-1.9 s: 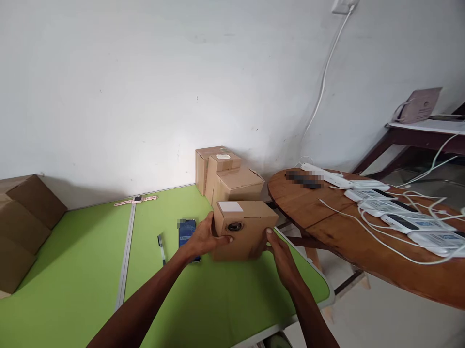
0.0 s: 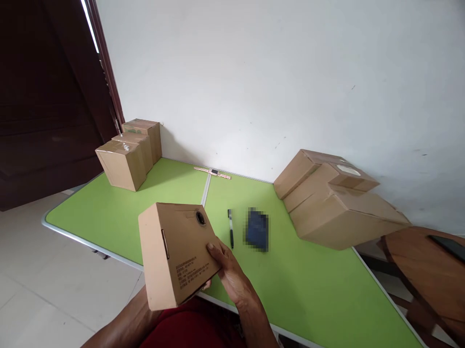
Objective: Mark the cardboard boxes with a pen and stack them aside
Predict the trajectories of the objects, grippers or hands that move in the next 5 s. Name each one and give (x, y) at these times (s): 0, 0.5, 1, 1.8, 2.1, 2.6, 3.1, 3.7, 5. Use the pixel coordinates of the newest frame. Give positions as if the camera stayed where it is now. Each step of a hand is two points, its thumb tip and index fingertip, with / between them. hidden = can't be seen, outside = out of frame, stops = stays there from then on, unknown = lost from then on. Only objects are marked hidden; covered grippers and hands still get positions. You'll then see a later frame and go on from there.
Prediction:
flat cardboard box with printed text: (179, 253) (201, 231) (197, 284) (187, 299) (191, 292) (196, 295) (205, 300) (203, 299) (205, 271)
black and clear pen: (231, 228) (231, 228) (231, 228) (231, 228) (231, 228) (251, 226) (233, 267) (229, 270) (228, 212)
right hand: (207, 242)/(197, 236) (213, 244)/(196, 250) (219, 243)/(210, 232) (200, 254)/(200, 251) (220, 228)/(223, 230) (238, 222)/(236, 227) (216, 255)/(213, 252) (209, 262)/(204, 259) (224, 215)/(227, 222)

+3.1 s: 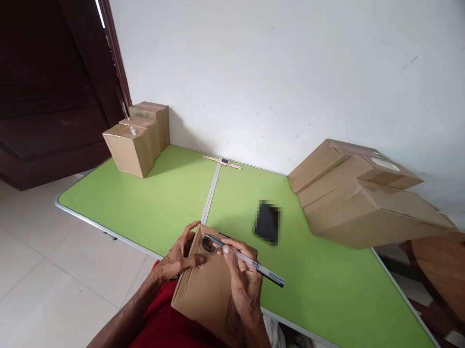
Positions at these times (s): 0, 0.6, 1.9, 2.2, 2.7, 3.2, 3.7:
flat cardboard box with printed text: (212, 288) (211, 287) (212, 260) (202, 255) (152, 211) (129, 188) (122, 166)
black and clear pen: (244, 259) (239, 262) (239, 203) (236, 207) stops
left hand: (206, 259)/(201, 221) (206, 259)/(201, 221) (193, 239)/(190, 217) (177, 217)/(195, 218) (115, 215)/(125, 201) (126, 200)/(110, 193) (121, 172)/(107, 171)
right hand: (226, 246)/(222, 243) (218, 252)/(212, 249) (234, 205)/(236, 213) (237, 233)/(233, 214) (182, 204)/(167, 210) (139, 204)/(147, 198) unknown

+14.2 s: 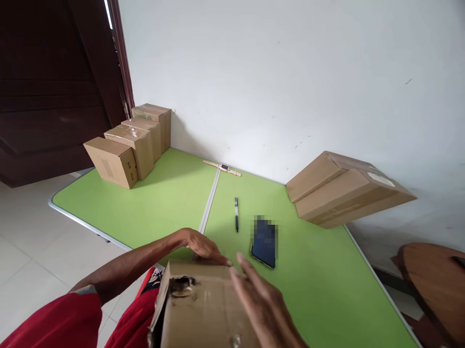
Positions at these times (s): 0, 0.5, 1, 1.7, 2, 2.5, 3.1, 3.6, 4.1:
taped cardboard box with torn corner: (203, 307) (208, 318) (216, 335) (228, 320) (229, 315) (214, 347) outside (212, 340) (221, 321)
black and clear pen: (236, 215) (236, 215) (236, 215) (236, 215) (237, 212) outside outside (257, 232) (239, 223)
left hand: (234, 251)/(231, 251) (201, 243)/(207, 213) (235, 314)/(244, 299) (231, 301)/(228, 311) (220, 325)/(234, 306) (221, 334)/(238, 311) (223, 336)/(236, 309) (219, 332)/(230, 304) (220, 329)/(226, 293)

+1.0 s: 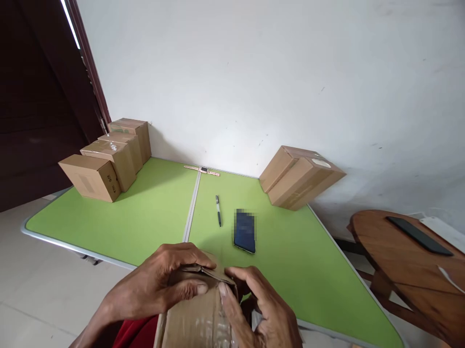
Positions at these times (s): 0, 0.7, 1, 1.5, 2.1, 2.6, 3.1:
taped cardboard box with torn corner: (198, 311) (209, 298) (209, 292) (197, 323) (194, 325) (195, 316) (201, 299)
black and clear pen: (219, 211) (219, 211) (219, 208) (300, 319) (266, 333) (236, 224) (222, 219)
left hand: (208, 285)/(217, 274) (209, 281)/(208, 290) (200, 302)/(212, 283) (202, 309)/(214, 286) (203, 309)/(213, 286) (199, 308)/(208, 283) (199, 304)/(205, 275)
right hand: (227, 280)/(224, 272) (217, 215)/(218, 222) (214, 208)/(217, 216) (274, 301)/(265, 297) (242, 311)/(233, 311) (229, 233)/(229, 242) (221, 229)/(227, 230)

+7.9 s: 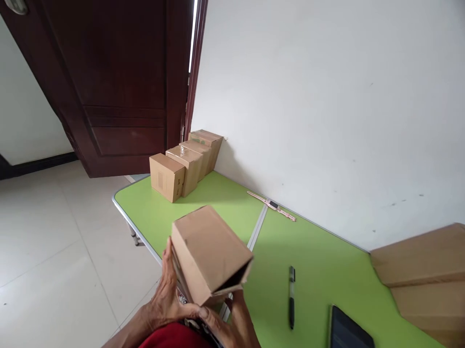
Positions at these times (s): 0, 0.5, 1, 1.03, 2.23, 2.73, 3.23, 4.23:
taped cardboard box with torn corner: (209, 253) (149, 188) (164, 196) stops
taped cardboard box with white label: (432, 309) (432, 309) (432, 309) (432, 309) outside outside (269, 286) (269, 329)
left hand: (204, 317)/(167, 246) (161, 213)/(127, 186) (214, 254)/(191, 206) (228, 258)/(208, 211) outside/(447, 258) (331, 222)/(379, 251) (269, 211)/(286, 236) (265, 302)/(245, 229)
right hand: (204, 308)/(227, 261) (167, 251)/(177, 227) outside outside outside/(447, 301) unknown

